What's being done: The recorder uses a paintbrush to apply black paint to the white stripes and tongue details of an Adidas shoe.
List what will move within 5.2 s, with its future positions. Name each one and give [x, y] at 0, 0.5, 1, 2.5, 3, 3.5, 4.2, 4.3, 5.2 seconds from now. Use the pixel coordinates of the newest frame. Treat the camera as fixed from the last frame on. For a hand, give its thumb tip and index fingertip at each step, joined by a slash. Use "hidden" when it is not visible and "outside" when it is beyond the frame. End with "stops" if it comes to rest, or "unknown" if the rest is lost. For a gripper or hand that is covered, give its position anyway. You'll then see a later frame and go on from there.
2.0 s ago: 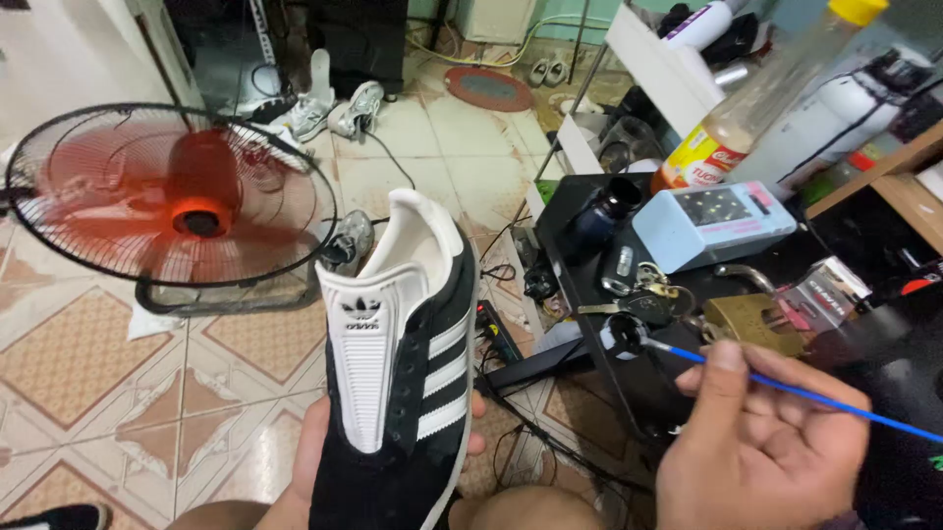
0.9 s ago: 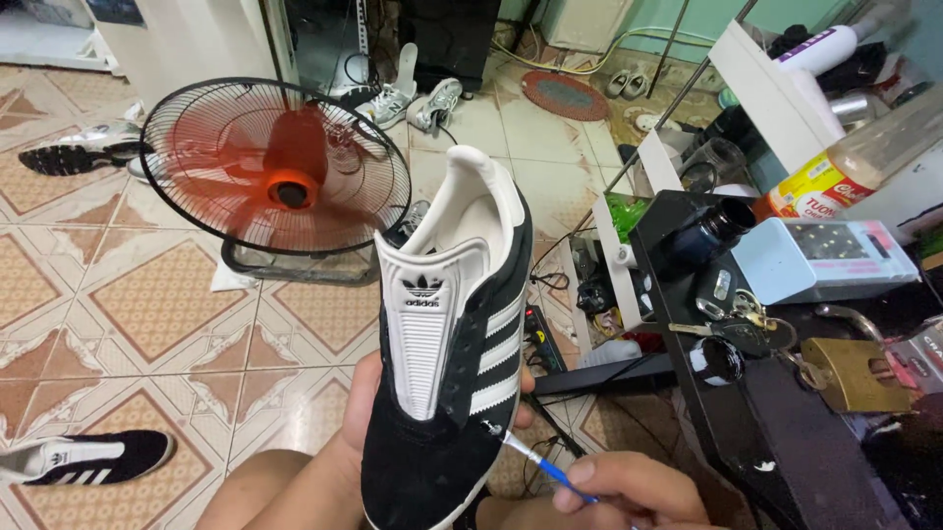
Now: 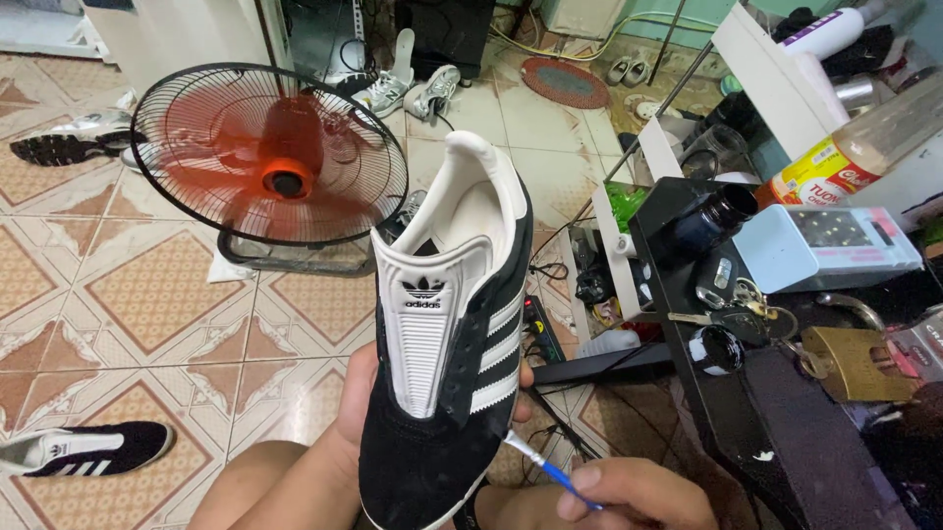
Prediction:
black Adidas sneaker with white stripes: [445, 336] [442, 336] [457, 351] [455, 341] [457, 345] [456, 348] [454, 326] [454, 324] [453, 318]
blue-handled paintbrush: [594, 505] [584, 506] [877, 499] hidden hidden outside [568, 512] [574, 509] [590, 507]
left hand: [418, 318]/[507, 321] [418, 317]/[505, 320] [433, 336]/[520, 349] [391, 332]/[517, 348] [429, 335]/[522, 358] [423, 335]/[521, 341] [424, 331]/[509, 334] [419, 328]/[505, 330] [415, 319]/[466, 304]
right hand: [625, 464]/[601, 483] [615, 459]/[606, 479] [923, 518]/[903, 524] unknown

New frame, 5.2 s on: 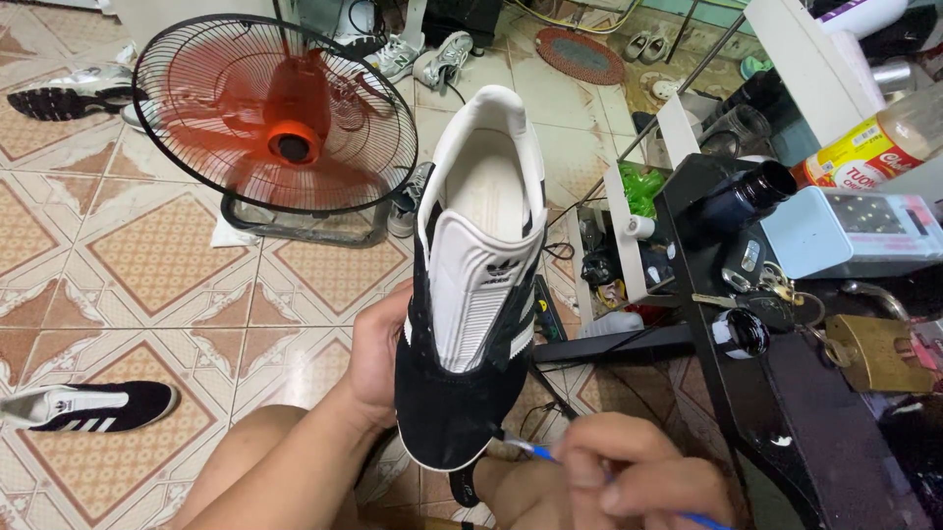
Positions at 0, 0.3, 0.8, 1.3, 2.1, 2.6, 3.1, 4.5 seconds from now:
black Adidas sneaker with white stripes: [469, 287] [453, 272] [456, 274] [446, 260] [443, 247] [444, 247] [448, 259] [481, 322]
blue-handled paintbrush: [607, 478] [838, 458] [926, 459] [871, 467] [607, 442] [607, 445] [679, 463] [747, 497]
left hand: [429, 286]/[482, 274] [414, 279]/[468, 266] [418, 283]/[462, 269] [406, 271]/[457, 255] [399, 261]/[449, 245] [401, 263]/[452, 248] [409, 265]/[461, 253] [461, 310]/[548, 335]
right hand: [634, 502]/[643, 501] [855, 455]/[830, 473] [865, 386]/[906, 432] [870, 465]/[874, 485] [555, 413]/[602, 435] [550, 416]/[596, 431] [690, 449]/[719, 459] [787, 490]/[788, 499]

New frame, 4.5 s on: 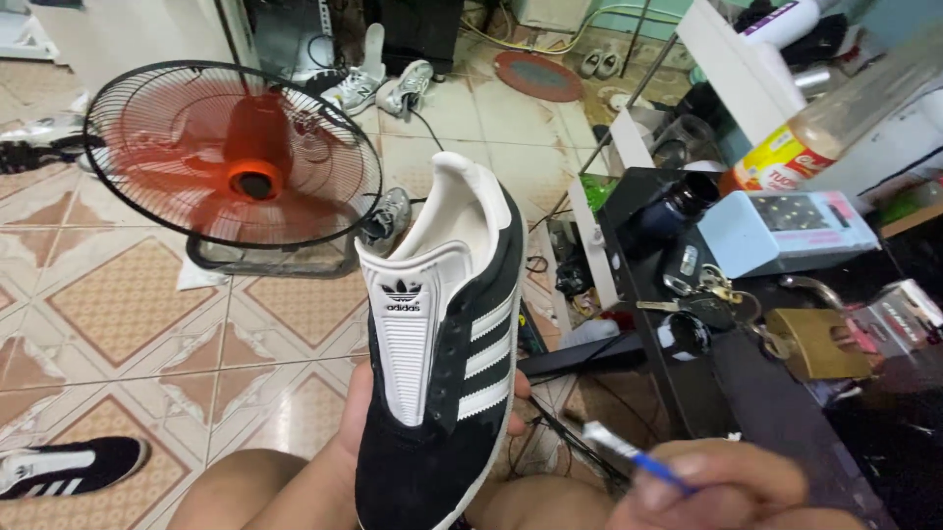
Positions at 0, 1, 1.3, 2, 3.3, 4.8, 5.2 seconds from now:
black Adidas sneaker with white stripes: [438, 346] [418, 341] [418, 343] [426, 350] [419, 341] [414, 344] [417, 349]
blue-handled paintbrush: [700, 498] [612, 488] [611, 493] [852, 443] [593, 504] [614, 488] [845, 465]
left hand: [417, 335]/[504, 353] [379, 319]/[487, 336] [379, 322]/[488, 337] [395, 324]/[499, 353] [390, 312]/[489, 340] [394, 313]/[483, 335] [392, 328]/[493, 347]
right hand: [732, 487]/[740, 495] [625, 490]/[655, 490] [613, 470]/[654, 499] [823, 404]/[842, 437] [603, 456]/[644, 492] [628, 449]/[663, 504] [853, 423]/[827, 446]

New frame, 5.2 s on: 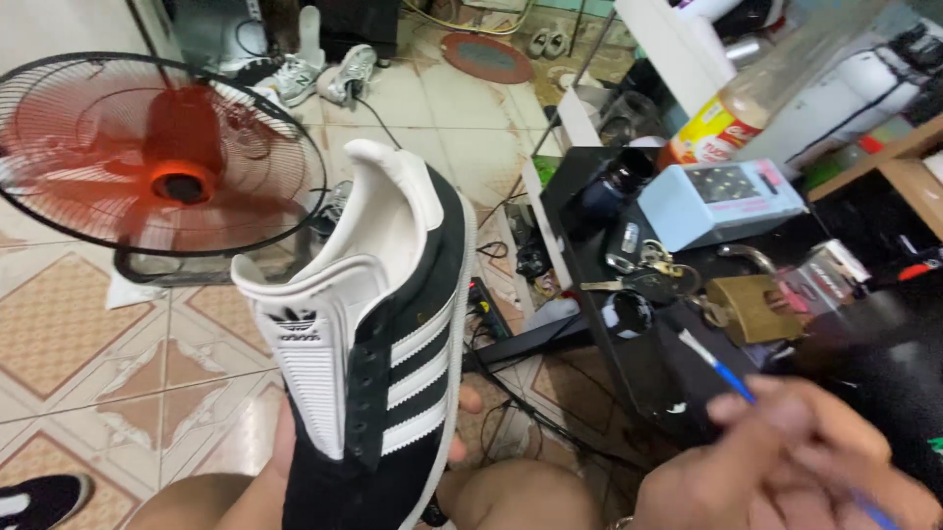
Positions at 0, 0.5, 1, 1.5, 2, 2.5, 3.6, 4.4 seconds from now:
black Adidas sneaker with white stripes: [365, 350] [372, 354] [376, 348] [370, 352] [373, 348] [371, 347] [420, 360] [418, 358]
blue-handled paintbrush: [781, 424] [787, 401] [594, 471] [592, 473] [612, 468] [588, 477] [803, 402] [589, 428]
left hand: [337, 331]/[445, 341] [347, 338]/[451, 368] [354, 334]/[449, 356] [335, 334]/[440, 343] [369, 427]/[388, 350] [346, 338]/[446, 356] [402, 359]/[473, 371] [392, 357]/[471, 366]
right hand: [786, 384]/[765, 407] [748, 341]/[784, 385] [613, 496]/[645, 472] [560, 479]/[631, 463] [593, 453]/[634, 456] [620, 480]/[624, 468] [793, 359]/[825, 411] [568, 402]/[602, 428]

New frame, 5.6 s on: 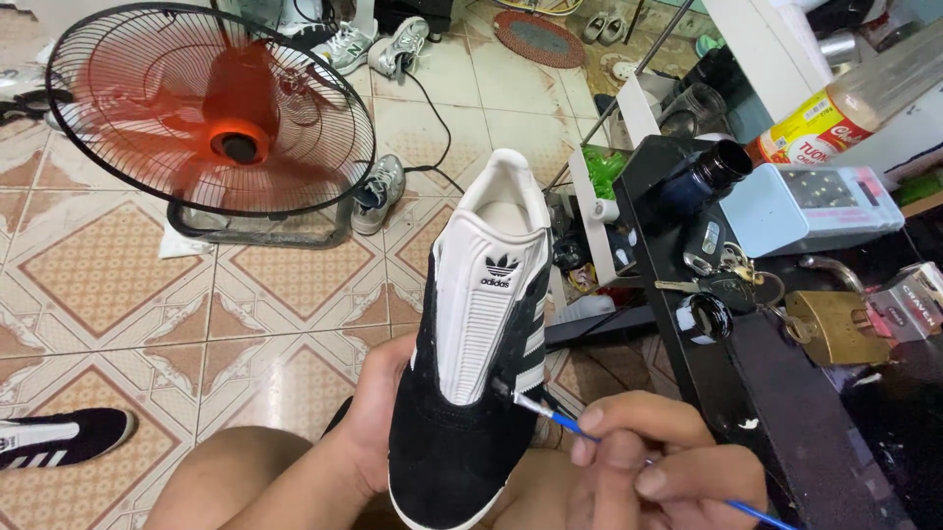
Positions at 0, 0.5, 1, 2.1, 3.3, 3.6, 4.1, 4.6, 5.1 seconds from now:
blue-handled paintbrush: [641, 456] [634, 461] [781, 466] [688, 469] [641, 474] [639, 475] [858, 449] [773, 487] [656, 473]
left hand: [435, 335]/[502, 358] [436, 335]/[502, 357] [438, 338]/[515, 355] [450, 338]/[537, 347] [442, 340]/[523, 343] [448, 337]/[529, 356] [463, 352]/[538, 365] [444, 348]/[536, 358] [437, 344]/[530, 357]
right hand: [626, 427]/[666, 453] [616, 432]/[661, 458] [817, 460]/[813, 493] [663, 462]/[723, 486] [675, 495]/[667, 481] [642, 478]/[666, 477] [807, 371]/[852, 417] [768, 423]/[787, 478] [650, 451]/[681, 467]

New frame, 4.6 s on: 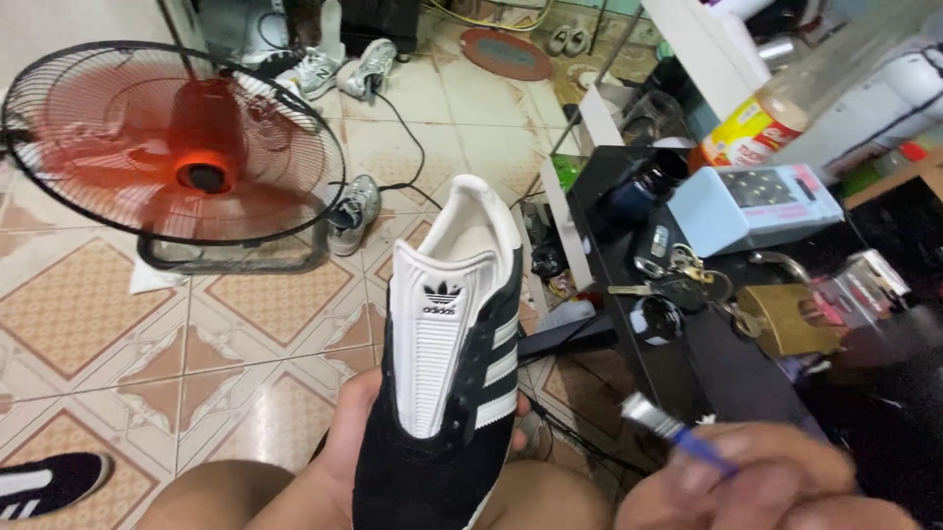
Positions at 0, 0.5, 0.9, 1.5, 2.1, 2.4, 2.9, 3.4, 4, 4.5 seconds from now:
blue-handled paintbrush: [737, 474] [625, 469] [611, 482] [612, 481] [826, 434] [819, 400] [678, 469] [643, 446] [652, 459] [645, 460]
left hand: [414, 359]/[507, 363] [408, 356]/[501, 362] [401, 354]/[503, 362] [414, 362]/[509, 382] [431, 360]/[511, 371] [428, 357]/[514, 367] [423, 361]/[510, 392] [417, 360]/[507, 394] [419, 362]/[499, 384] [422, 369]/[494, 392]
right hand: [728, 411]/[750, 464] [618, 448]/[649, 461] [637, 487]/[645, 480] [615, 458]/[656, 477] [791, 380]/[825, 425] [751, 345]/[793, 382] [761, 500]/[715, 481] [627, 421]/[667, 440] [635, 435]/[673, 447] [632, 437]/[669, 450]

